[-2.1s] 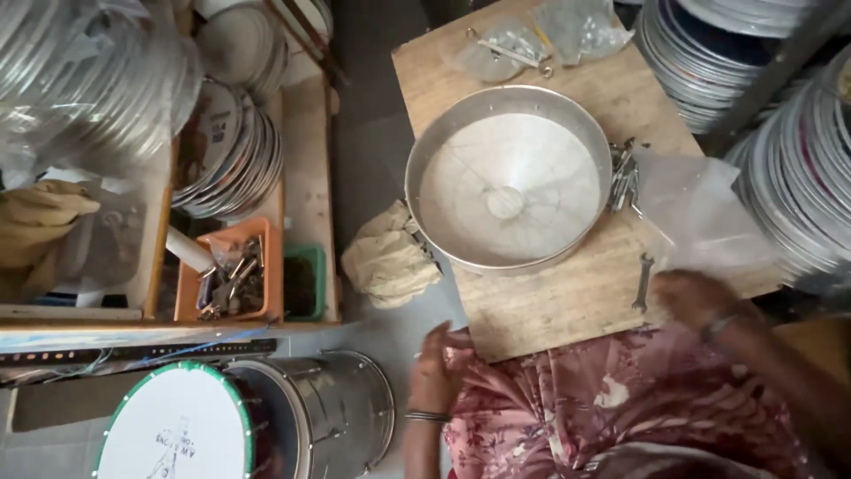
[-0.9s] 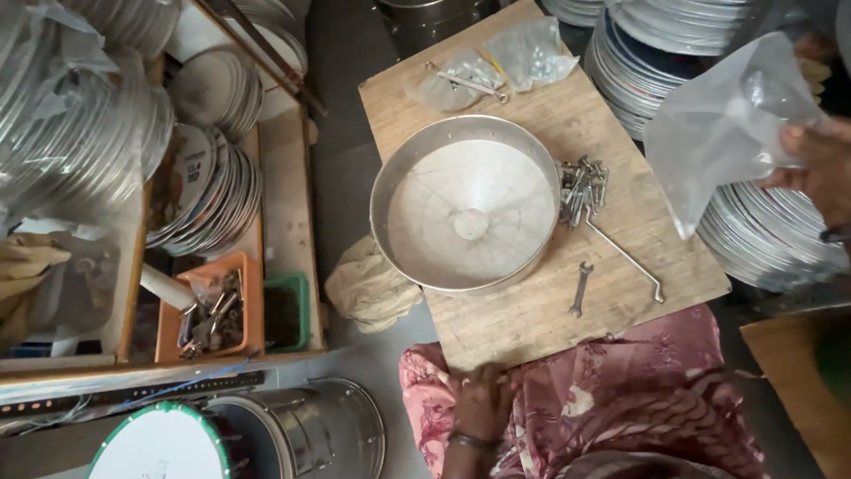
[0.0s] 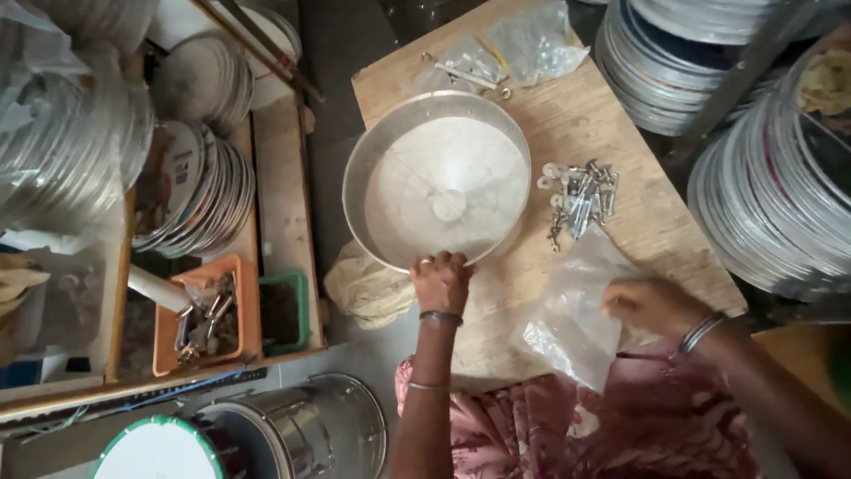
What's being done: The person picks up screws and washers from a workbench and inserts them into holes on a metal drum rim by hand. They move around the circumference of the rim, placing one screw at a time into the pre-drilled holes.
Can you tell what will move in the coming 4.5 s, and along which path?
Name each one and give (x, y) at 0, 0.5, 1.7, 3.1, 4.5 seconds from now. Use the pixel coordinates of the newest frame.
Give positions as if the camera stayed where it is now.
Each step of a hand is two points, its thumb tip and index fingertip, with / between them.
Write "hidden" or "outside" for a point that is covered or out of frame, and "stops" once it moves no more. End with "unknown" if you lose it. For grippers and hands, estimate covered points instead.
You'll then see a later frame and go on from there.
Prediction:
round metal drum shell: (437, 182) (428, 174) (450, 232) stops
long metal screw: (555, 236) (551, 234) (588, 280) (638, 349) (606, 365)
small metal lug nut: (556, 247) (554, 247) (577, 279) (607, 352) (588, 363)
left hand: (475, 268)/(462, 265) (459, 270)/(450, 262) (569, 313)/(556, 270) (632, 360)/(623, 333) (580, 342)/(599, 350)
right hand: (605, 311)/(607, 305) (558, 220)/(547, 215) (609, 284)/(591, 275) (653, 337)/(639, 334) (616, 364)/(612, 357)

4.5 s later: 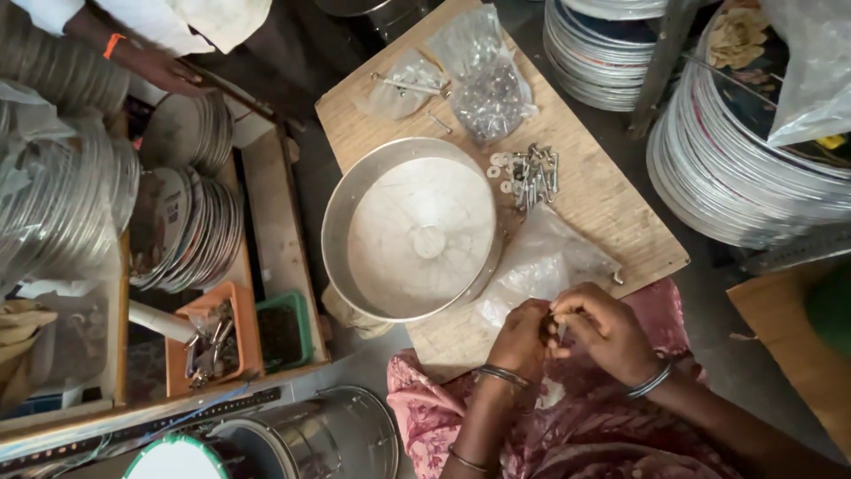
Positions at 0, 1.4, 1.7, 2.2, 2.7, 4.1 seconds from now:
long metal screw: (556, 319) (604, 256) (610, 258) (604, 291) (616, 261) (567, 262)
white washer: hidden hidden hidden hidden (554, 202) (554, 264)
small metal lug nut: (548, 323) hidden hidden hidden hidden (545, 278)
left hand: (540, 305)/(558, 311) (562, 246)/(548, 237) (530, 223)/(523, 220) (509, 222)/(506, 227) (548, 204)/(547, 212) (548, 262)/(551, 263)
right hand: (563, 317)/(560, 311) (609, 263)/(605, 267) (612, 268)/(608, 270) (613, 281)/(611, 282) (630, 268)/(618, 254) (579, 269)/(571, 254)

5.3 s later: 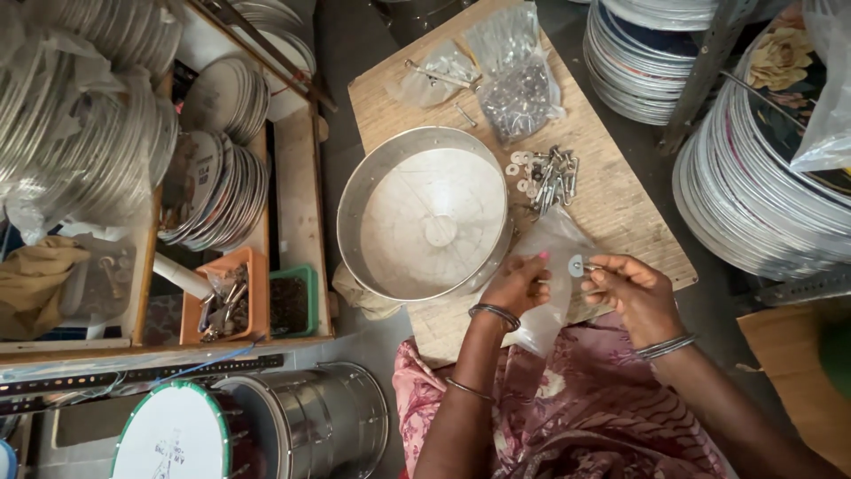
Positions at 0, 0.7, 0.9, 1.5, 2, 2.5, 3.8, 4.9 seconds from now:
long metal screw: (589, 267) (593, 267) (557, 268) (527, 254) (530, 253) (533, 258) stops
white washer: (576, 266) (585, 266) (549, 269) hidden hidden hidden hidden hidden
small metal lug nut: hidden hidden hidden (450, 260) (482, 240) hidden hidden hidden
left hand: (543, 256)/(542, 261) (437, 264)/(445, 251) (445, 264)/(443, 248) (452, 265)/(448, 251) (479, 242)/(478, 235) (513, 246)/(514, 240) (527, 245)/(509, 259) (504, 300)/(512, 304)
right hand: (600, 275)/(593, 262) (606, 274)/(599, 260) (574, 277)/(566, 267) (539, 258)/(540, 253) (534, 257)/(536, 253) (536, 261)/(536, 257) stops

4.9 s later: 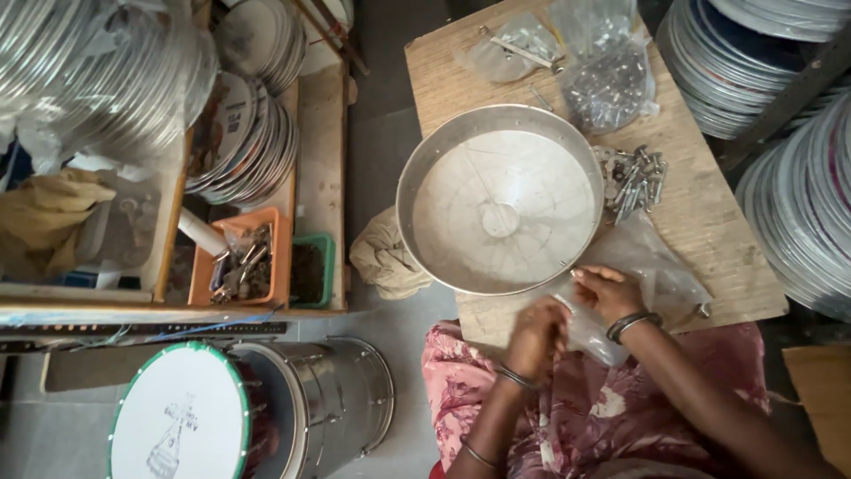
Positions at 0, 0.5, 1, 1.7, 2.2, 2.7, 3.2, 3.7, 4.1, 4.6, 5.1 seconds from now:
round metal drum shell: (500, 198) (500, 198) (500, 198) (493, 199) (448, 211) (499, 254) (497, 237) (486, 246) (484, 248) stops
long metal screw: (572, 273) (546, 289) (532, 300) (485, 250) (440, 203) (492, 183) hidden hidden hidden hidden hidden
small metal lug nut: hidden (533, 296) hidden hidden hidden hidden hidden hidden (457, 194) stops
left hand: (555, 313)/(564, 318) (540, 289)/(538, 303) (526, 292)/(539, 294) (518, 297)/(517, 306) (429, 215)/(422, 227) (472, 188)/(459, 183) (472, 168)/(466, 162) (465, 192)/(451, 185) (472, 191)/(452, 188) stops
right hand: (582, 274)/(578, 271) (550, 294)/(547, 291) (536, 320)/(532, 310) (514, 305)/(510, 304) (444, 208)/(444, 202) (508, 190)/(500, 189) (576, 153)/(576, 151) (507, 181)/(488, 182) (504, 187)/(482, 194) (489, 192)/(456, 193) (500, 194)/(484, 208)

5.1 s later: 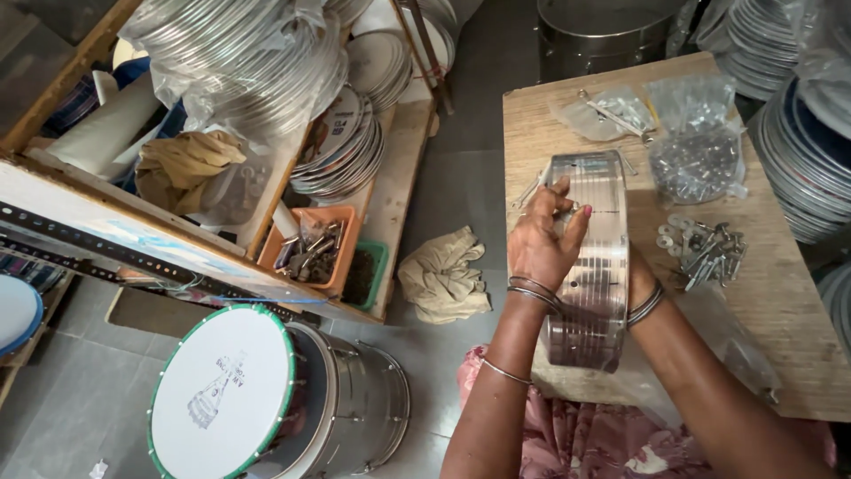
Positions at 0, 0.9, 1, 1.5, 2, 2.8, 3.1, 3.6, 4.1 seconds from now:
round metal drum shell: (588, 261) (586, 262) (589, 263) (604, 262) (589, 258) (586, 274) (593, 277) (589, 267) (600, 264)
small metal lug nut: (570, 209) (577, 211) (580, 212) (589, 212) (560, 206) (553, 220) (558, 221) (557, 216) (579, 212)
left hand: (587, 209)/(565, 203) (592, 216)/(570, 197) (595, 214)/(573, 198) (603, 215)/(584, 198) (569, 211)/(554, 213) (560, 226)/(556, 221) (567, 225)/(564, 220) (563, 217)/(560, 197) (584, 215)/(576, 206)
right hand: (593, 225)/(574, 235) (611, 216)/(588, 222) (612, 216)/(589, 223) (608, 235)/(581, 236) (572, 217)/(545, 215) (562, 218)/(536, 212) (560, 218)/(535, 212) (565, 220)/(540, 211) (586, 239)/(559, 244)

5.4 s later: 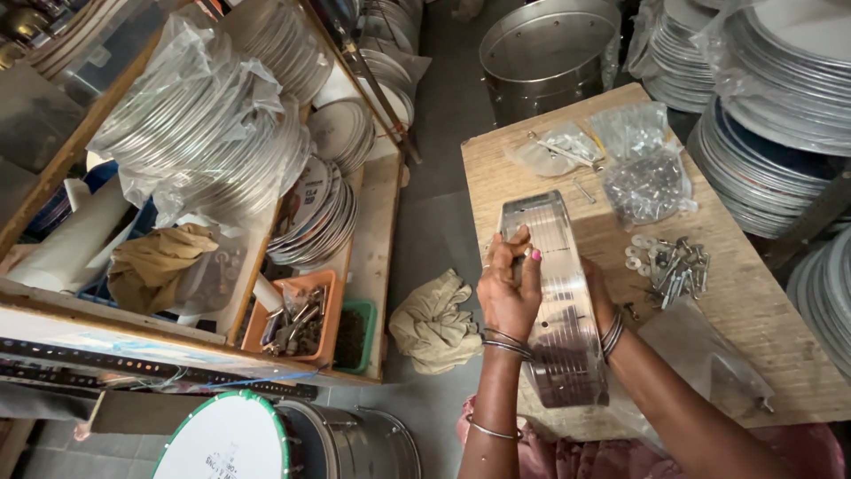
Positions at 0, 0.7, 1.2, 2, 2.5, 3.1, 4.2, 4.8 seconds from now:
right hand: (569, 254)/(545, 264) (552, 259)/(529, 268) (555, 257)/(537, 263) (553, 258)/(536, 264) (556, 258)/(531, 268) (550, 272)/(532, 285) (548, 277)/(533, 288) (561, 263)/(541, 271)

